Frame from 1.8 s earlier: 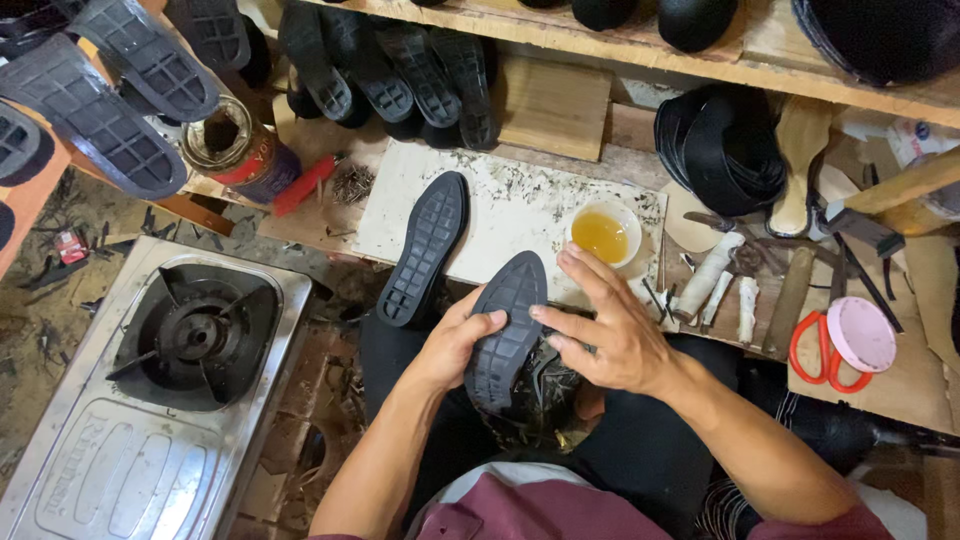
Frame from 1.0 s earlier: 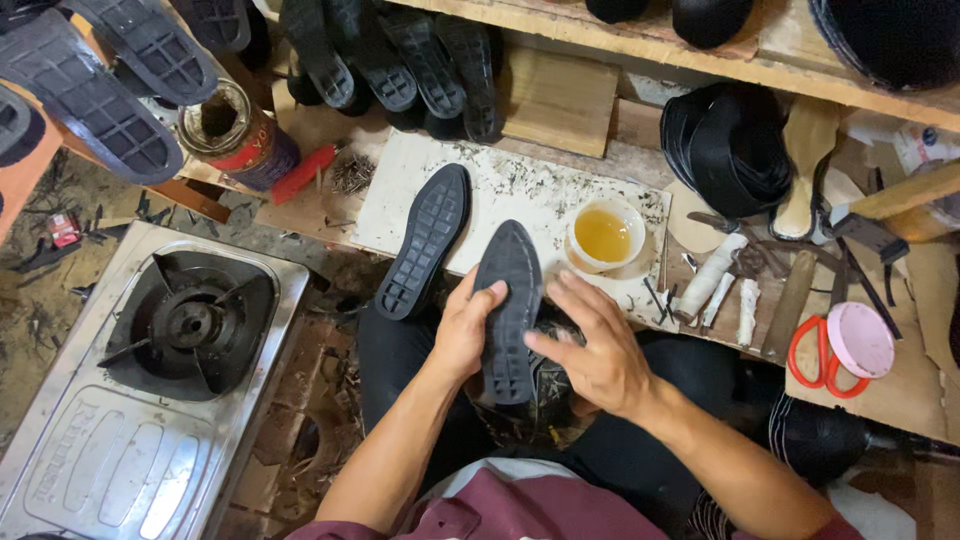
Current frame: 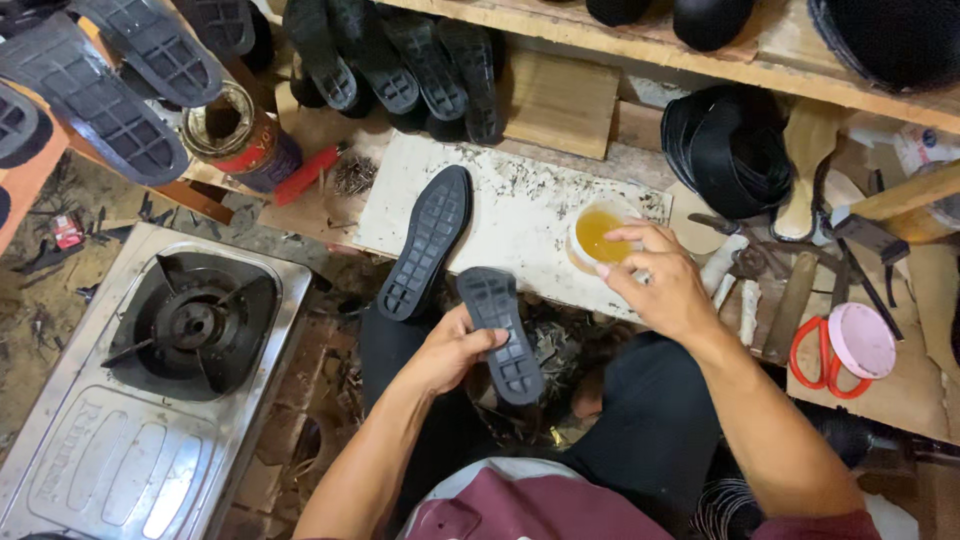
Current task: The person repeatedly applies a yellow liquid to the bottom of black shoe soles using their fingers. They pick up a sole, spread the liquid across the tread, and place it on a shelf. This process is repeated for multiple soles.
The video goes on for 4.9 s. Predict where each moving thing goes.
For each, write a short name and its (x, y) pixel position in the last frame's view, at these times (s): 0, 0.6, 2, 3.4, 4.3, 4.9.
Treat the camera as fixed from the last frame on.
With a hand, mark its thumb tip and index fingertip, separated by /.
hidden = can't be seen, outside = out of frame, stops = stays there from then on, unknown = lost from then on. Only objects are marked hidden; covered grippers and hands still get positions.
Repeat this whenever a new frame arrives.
black rubber shoe sole: (499, 330) (509, 305) (500, 269) (519, 334) (497, 315) (505, 320)
left hand: (503, 335)/(508, 312) (514, 347)/(527, 293) (527, 345)/(513, 270) (519, 331)/(536, 283) (495, 329)/(496, 282) (505, 347)/(517, 297)
right hand: (600, 277)/(610, 279) (568, 332)/(545, 334) (566, 316)/(579, 251) (564, 322)/(542, 295) (590, 284)/(571, 264) (586, 320)/(581, 307)

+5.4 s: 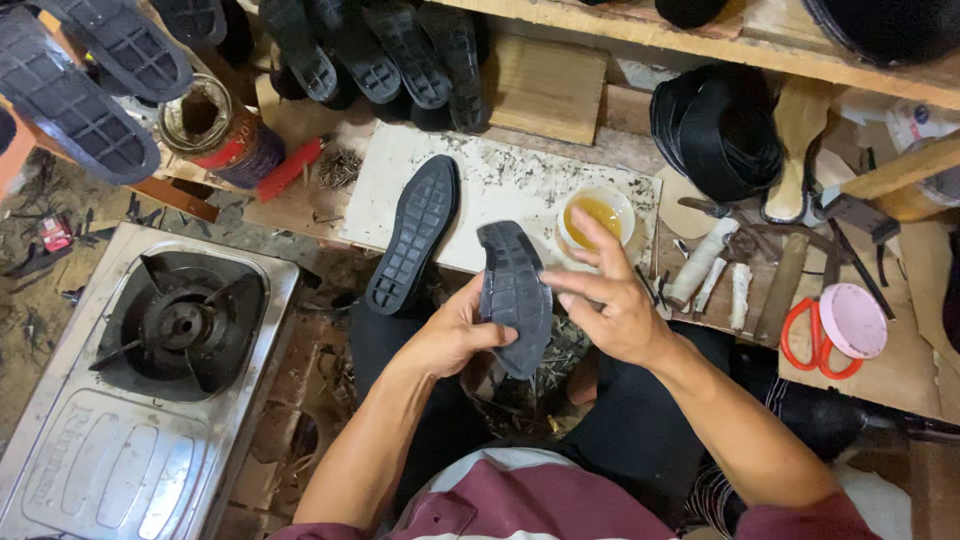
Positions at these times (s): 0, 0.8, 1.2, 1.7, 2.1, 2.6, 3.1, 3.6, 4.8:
black rubber shoe sole: (514, 295) (505, 256) (494, 249) (503, 330) (478, 325) (489, 321) (498, 322) (498, 305) (463, 245)
left hand: (510, 337)/(521, 273) (514, 288)/(506, 229) (524, 289)/(500, 232) (443, 296)/(506, 285) (416, 302)/(482, 263) (404, 303)/(493, 256) (412, 296)/(510, 257) (419, 273)/(509, 240) (420, 255)/(425, 193)
right hand: (566, 304)/(545, 289) (568, 306)/(542, 298) (558, 311)/(559, 268) (575, 299)/(566, 226) (566, 259)/(586, 217) (587, 283)/(569, 265) (561, 279)/(539, 247) (512, 351)/(497, 311) (507, 334)/(515, 264)

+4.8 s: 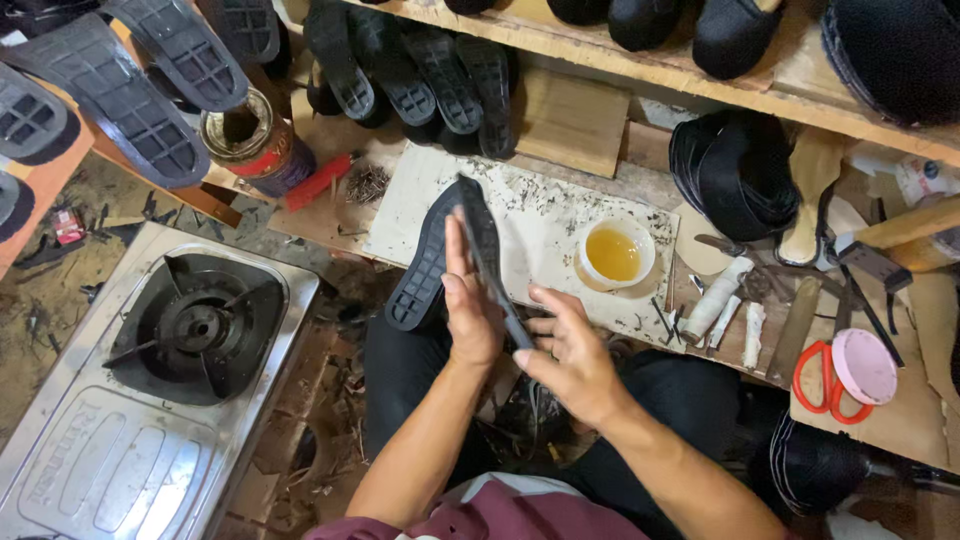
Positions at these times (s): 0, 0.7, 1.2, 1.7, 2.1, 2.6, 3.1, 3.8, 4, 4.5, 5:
black rubber shoe sole: (490, 267) (556, 111) (536, 123) stops
black rubber shoe sole: (430, 255) (430, 255) (430, 255) (440, 243) (455, 230) (469, 324) (479, 307) (473, 321) (471, 321) (454, 306) (475, 304)
left hand: (445, 274)/(449, 213) (498, 260)/(467, 207) (496, 265)/(465, 213) (460, 251)/(416, 206) (476, 263)/(472, 237) (433, 266)/(475, 228) (416, 283)/(460, 212) (425, 290)/(463, 237) (421, 290)/(453, 243) (391, 257)/(425, 215) (446, 291)/(479, 278)
right hand: (522, 357)/(532, 288) (527, 150)/(558, 82) (505, 168)/(517, 115) (512, 287)/(519, 253) (528, 288)/(527, 241) (490, 348)/(465, 318) (472, 392)/(477, 327) (486, 409)/(495, 349) (495, 403)/(492, 340) (533, 404)/(525, 343) (621, 341)/(568, 305)

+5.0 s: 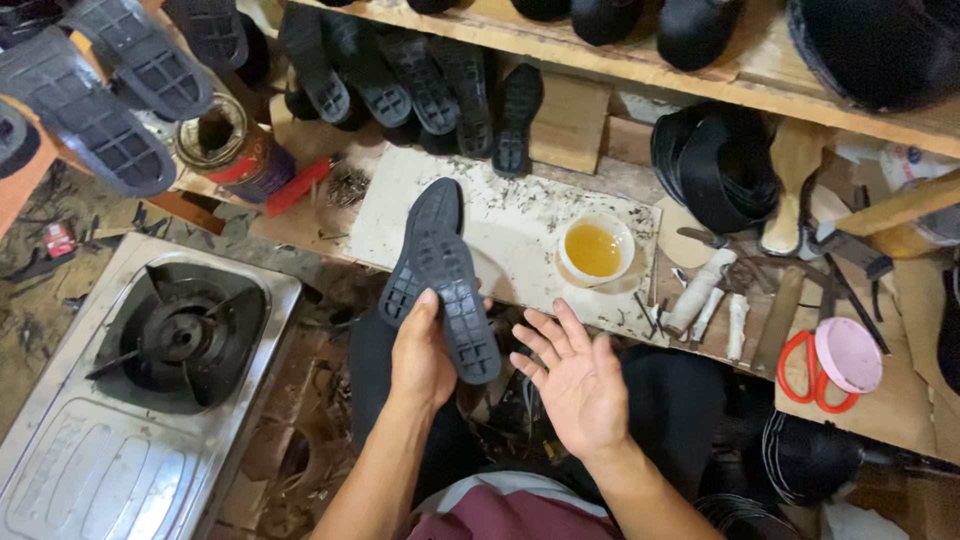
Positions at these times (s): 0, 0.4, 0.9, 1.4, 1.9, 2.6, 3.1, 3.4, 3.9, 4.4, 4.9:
black rubber shoe sole: (454, 305) (469, 299) (418, 250) (418, 252) (418, 256) (425, 254) (427, 266) (430, 270) (426, 261) (424, 254) (523, 251)
left hand: (429, 293)/(463, 278) (423, 297)/(471, 279) (404, 245)/(430, 231) (401, 251)/(415, 234) (399, 253)/(412, 238) (410, 244)/(424, 233) (427, 227)/(434, 222) (427, 231)/(438, 219) (420, 244)/(433, 229) (420, 246)/(429, 231) (486, 235)/(471, 194)
right hand: (604, 337)/(552, 303) (549, 364)/(538, 306) (566, 360)/(557, 341) (651, 301)/(636, 296) (631, 264)/(642, 286) (643, 248)/(638, 236) (648, 230)/(639, 231) (670, 233)/(661, 206) (658, 245)/(658, 271) (674, 250)/(683, 228) (674, 316)/(606, 279)

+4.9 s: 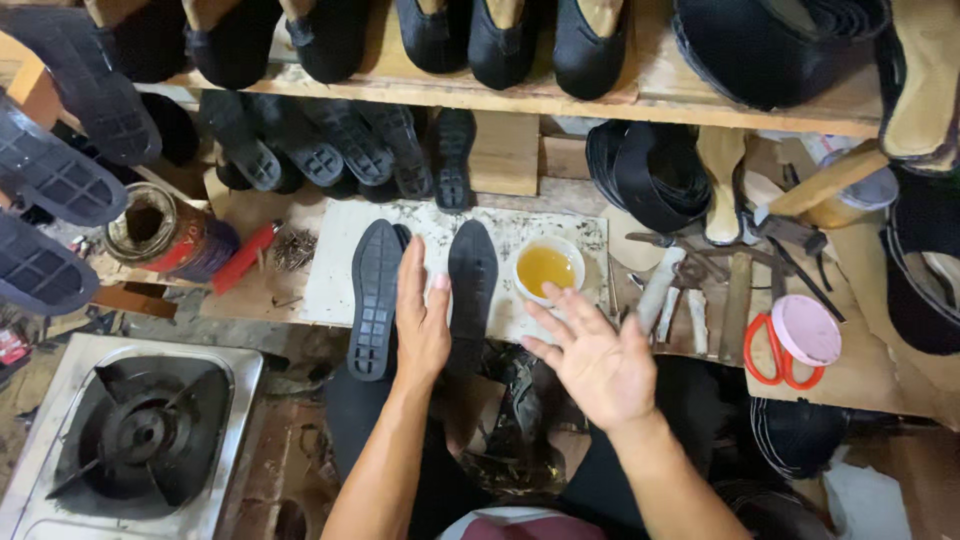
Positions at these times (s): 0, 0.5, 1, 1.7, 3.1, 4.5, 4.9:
black rubber shoe sole: (470, 293) (470, 293) (470, 293) (470, 293) (468, 290) (446, 350) (463, 334)
left hand: (440, 272)/(420, 233) (492, 413)/(502, 283) (415, 378)/(420, 246) (574, 441)/(558, 322) (462, 302)/(447, 287) (450, 334)/(460, 323) (465, 321)/(474, 300)
right hand: (634, 321)/(565, 294) (554, 423)/(514, 320) (526, 451)/(484, 342) (612, 317)/(549, 247) (531, 411)/(527, 402) (539, 317)/(549, 266) (551, 309)/(556, 269)

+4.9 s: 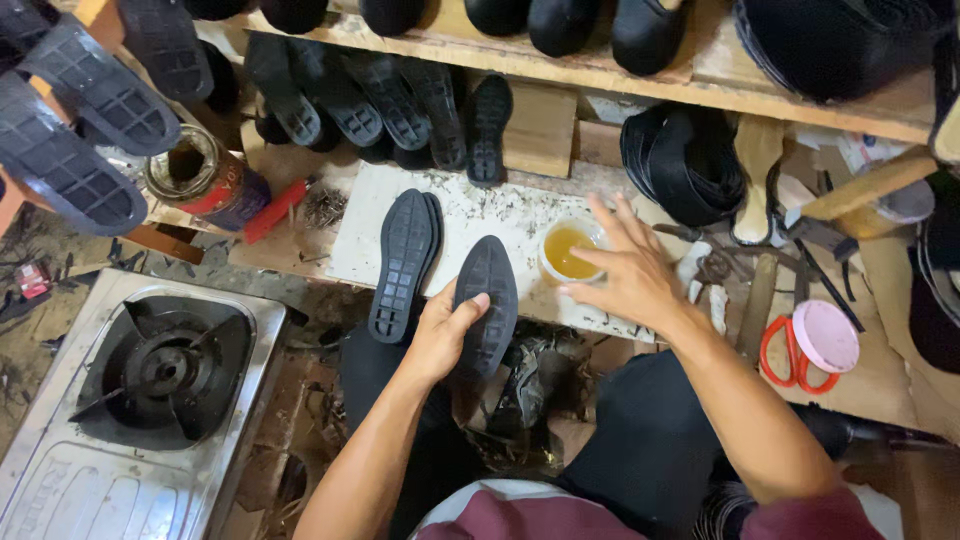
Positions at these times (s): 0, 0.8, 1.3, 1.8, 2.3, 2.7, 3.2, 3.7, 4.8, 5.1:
black rubber shoe sole: (483, 307) (507, 326) (504, 308) (502, 311) (485, 317) (513, 317) (501, 295) (504, 285) (519, 358) (507, 348)
left hand: (484, 297)/(494, 278) (510, 313)/(525, 283) (500, 285)/(514, 265) (505, 326)/(513, 298) (484, 340)/(493, 290) (504, 355)/(526, 290) (497, 340)/(517, 273) (503, 312)/(511, 253) (512, 370)/(525, 331) (504, 344)/(505, 314)
right hand: (570, 294)/(578, 256) (578, 313)/(545, 308) (562, 322)/(534, 317) (556, 313)/(559, 267) (575, 296)/(587, 278) (559, 341)/(536, 290) (558, 336)/(536, 337) (563, 325)/(540, 319) (553, 315)/(540, 269) (556, 293)/(571, 246)

